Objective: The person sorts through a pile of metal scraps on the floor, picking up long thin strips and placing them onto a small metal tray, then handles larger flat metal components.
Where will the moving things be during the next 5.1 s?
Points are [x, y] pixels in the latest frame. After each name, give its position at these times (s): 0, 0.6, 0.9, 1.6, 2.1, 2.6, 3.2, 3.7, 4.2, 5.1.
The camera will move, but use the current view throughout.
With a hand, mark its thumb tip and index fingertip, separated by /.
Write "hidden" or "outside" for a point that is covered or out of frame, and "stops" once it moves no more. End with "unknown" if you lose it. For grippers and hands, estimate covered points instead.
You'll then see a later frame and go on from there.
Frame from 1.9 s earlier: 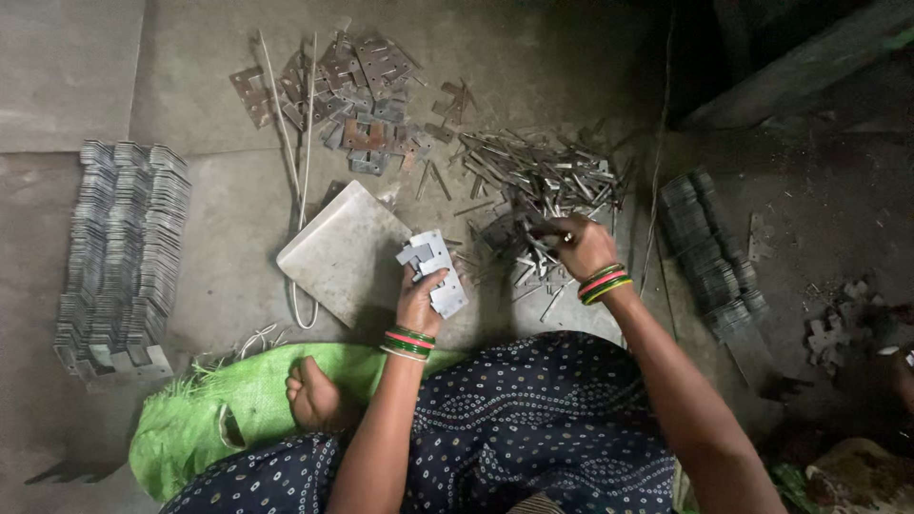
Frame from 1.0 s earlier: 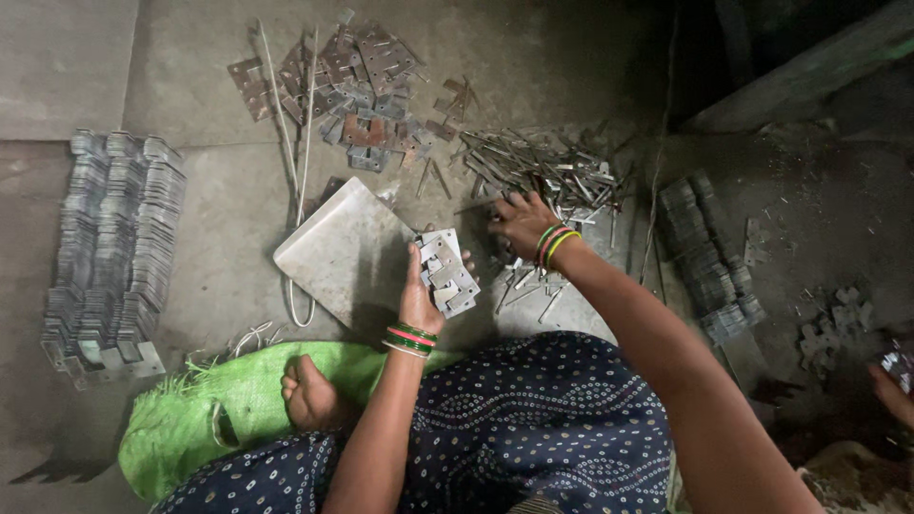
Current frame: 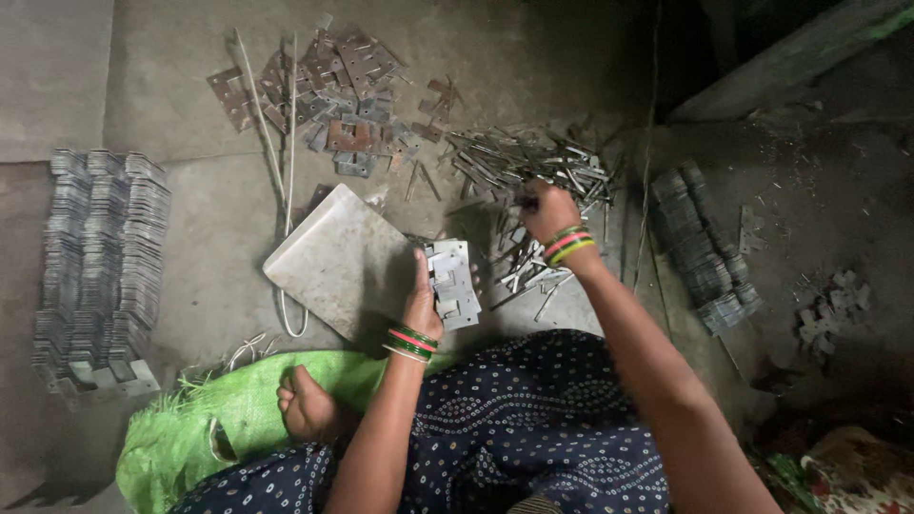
handful of grey hinge plates: [451, 283] [455, 274] [453, 275] [455, 275] [455, 274] [445, 273] [440, 270] [445, 271] [443, 270] [355, 258]
grey hinge plate: hidden hidden hidden [476, 201] [462, 246] hidden hidden hidden hidden hidden
dark hinge plate: hidden hidden hidden hidden hidden [543, 249] [532, 237] [542, 236] [540, 238] [519, 228]
left hand: [414, 251]/[453, 254] [419, 244]/[459, 244] [422, 246]/[454, 244] [427, 242]/[461, 247] [417, 245]/[436, 241] [409, 246]/[443, 248] [402, 241]/[442, 241] [406, 241]/[448, 244] [404, 241]/[449, 243] [296, 249]/[334, 227]
right hand: [517, 210]/[518, 192] [512, 221]/[540, 184] [534, 217]/[534, 207] [506, 232]/[508, 222] [492, 246]/[494, 233] [566, 256]/[572, 258] [551, 248]/[545, 230] [560, 247]/[553, 219] [559, 242]/[558, 225] [536, 248]/[539, 232]

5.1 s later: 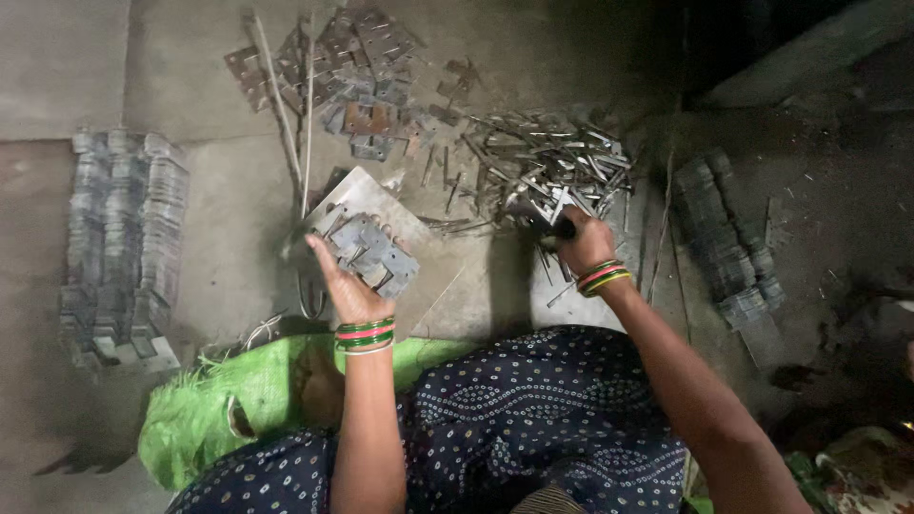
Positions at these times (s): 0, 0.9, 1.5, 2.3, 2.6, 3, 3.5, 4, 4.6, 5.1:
flat metal tray: [368, 207] [368, 207] [368, 207] [368, 207] [368, 207] [368, 207] [368, 207] [368, 207] [392, 242] [416, 243]
handful of grey hinge plates: [367, 250] [368, 256] [392, 254] [418, 265] [450, 271] [498, 256] [544, 253] [585, 285] stops
dark hinge plate: [534, 217] [446, 195] [564, 295] [522, 222] [531, 218] [602, 197] [655, 169] [655, 202] [620, 193] [628, 187]
left hand: [307, 240]/[345, 217] [301, 242]/[347, 217] [336, 239]/[387, 219] [363, 244]/[418, 237] [441, 243]/[450, 241] [510, 268]/[498, 252] [538, 278]/[539, 273] [588, 292]/[568, 256] [373, 285]/[338, 291] [368, 273]/[358, 265]
right hand: [552, 238]/[555, 221] [444, 196]/[459, 183] [582, 293]/[565, 276] [536, 232]/[541, 213] [527, 244]/[542, 230] [578, 209]/[598, 206] [651, 204]/[664, 197] [644, 230]/[663, 217] [596, 213]/[611, 215] [619, 210]/[632, 210]

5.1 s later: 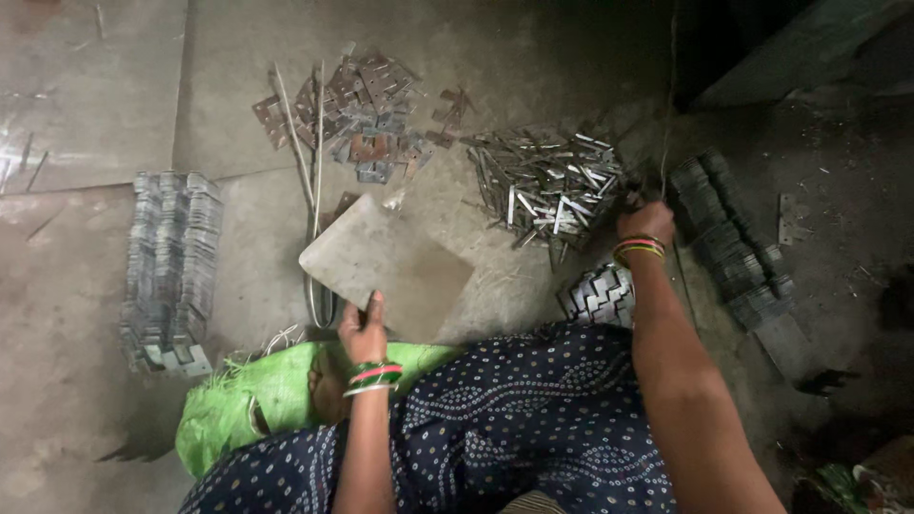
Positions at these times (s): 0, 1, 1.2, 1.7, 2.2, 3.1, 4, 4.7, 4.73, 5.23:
flat metal tray: [386, 267] [451, 256] [449, 258] [451, 264] [454, 264] [450, 251] [452, 259] [511, 272] [507, 267] [413, 214]
dark hinge plate: [634, 194] [538, 212] [532, 164] [489, 134] [533, 194] [489, 223] [564, 219] hidden hidden hidden
pile of thin metal strips: [546, 183] [506, 204] [500, 210] [501, 212] [491, 207] [475, 206] [483, 220] [564, 238] [560, 232] [445, 170]
left hand: [373, 297]/[366, 290] [452, 278]/[433, 272] [451, 280]/[432, 276] [451, 286]/[431, 291] [452, 285]/[431, 289] [461, 288]/[436, 279] [459, 288]/[458, 279] [511, 323]/[510, 284] [507, 322]/[505, 283] [191, 392]/[192, 366]
right hand: [626, 218]/[641, 217] [559, 215]/[548, 195] [556, 183]/[540, 164] [510, 130]/[514, 130] [557, 201]/[553, 188] [507, 252]/[499, 237] [573, 251]/[591, 224] [577, 353]/[578, 325] [572, 346]/[573, 320] [461, 274]/[461, 247]

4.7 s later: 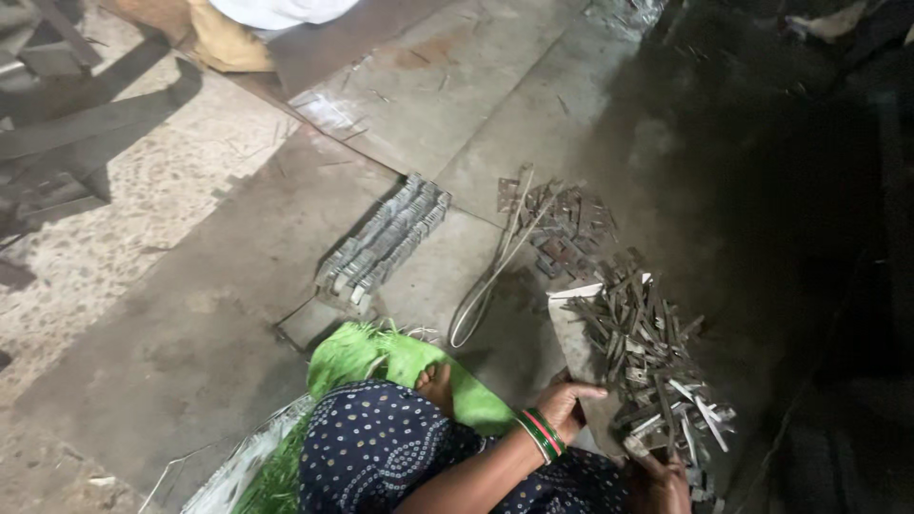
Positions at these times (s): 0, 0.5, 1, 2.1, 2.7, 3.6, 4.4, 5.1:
flat metal tray: [600, 357] [545, 285] outside [487, 263] [513, 275] stops
dark hinge plate: hidden hidden hidden hidden [618, 337] [633, 330] [632, 318] [632, 314]
pile of thin metal strips: [648, 350] [581, 265] outside [587, 286] stops
left hand: [602, 393]/[604, 365] [331, 333]/[330, 316] [308, 382]/[304, 376] [433, 397]/[428, 385] [468, 418]/[473, 420] [500, 394]/[509, 378] stops
right hand: [628, 449]/[635, 427] [575, 341]/[580, 322] outside [484, 302]/[486, 290] [600, 380]/[603, 364] [623, 378]/[647, 352] [625, 355]/[631, 339] [634, 400]/[629, 385]

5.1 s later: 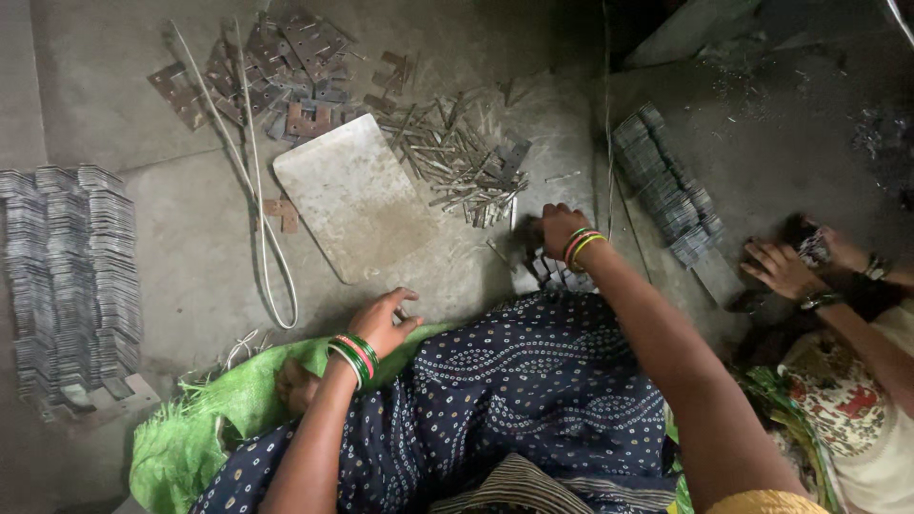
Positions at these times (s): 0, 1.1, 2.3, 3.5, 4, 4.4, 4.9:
flat metal tray: [354, 198] [354, 198] [358, 204] [314, 181] [312, 208] [306, 217] [296, 213]
dark hinge plate: [511, 157] [511, 157] [523, 111] [527, 53] [428, 97] [381, 65] [410, 67]
left hand: [419, 321]/[414, 299] [414, 318]/[411, 295] [359, 264]/[349, 266] [300, 252]/[291, 250] [279, 243]/[274, 241] [284, 246]/[273, 241] [283, 248]/[278, 249]
right hand: [548, 245]/[538, 230] [558, 247]/[536, 234] [519, 118]/[523, 111] [528, 79]/[528, 67] [443, 108]/[438, 99] [415, 87]/[405, 76] [428, 87]/[419, 75]

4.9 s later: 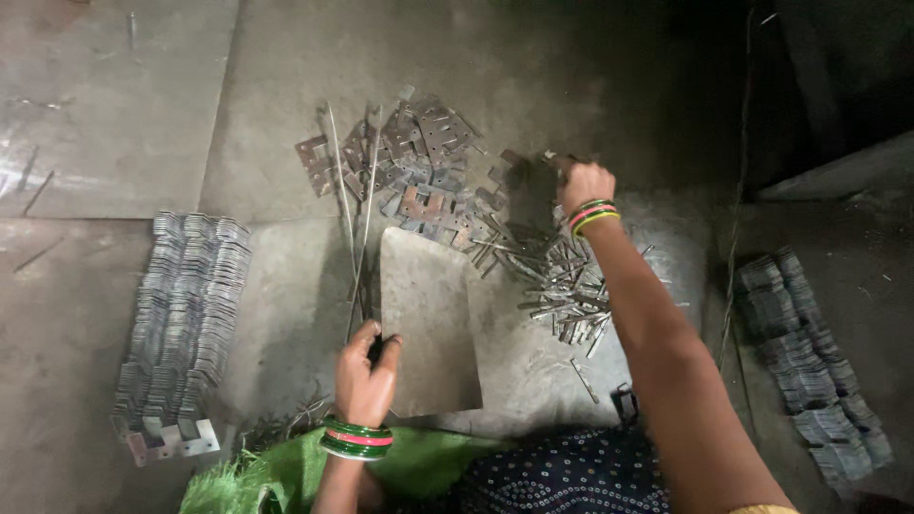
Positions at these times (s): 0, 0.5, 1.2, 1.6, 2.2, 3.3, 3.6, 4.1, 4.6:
flat metal tray: [428, 323] [428, 327] [425, 332] [445, 328] [346, 286] [452, 313] [451, 311] [456, 308] [450, 313]
dark hinge plate: [554, 166] [537, 181] [509, 253] [505, 269] [487, 258] [531, 223] [576, 217] [596, 219] [611, 221]
left hand: [396, 339]/[390, 337] [399, 343]/[391, 340] [397, 346]/[388, 342] [415, 344]/[405, 340] [333, 326]/[332, 335] [418, 331]/[407, 328] [416, 331]/[407, 340] [420, 328]/[410, 334] [435, 336]/[412, 330]
right hand: [564, 184]/[557, 170] [555, 199]/[548, 190] [542, 254]/[527, 241] [534, 268]/[510, 252] [517, 269]/[501, 250] [555, 241]/[521, 224] [599, 240]/[582, 223] [600, 238]/[597, 220] [615, 240]/[612, 220]

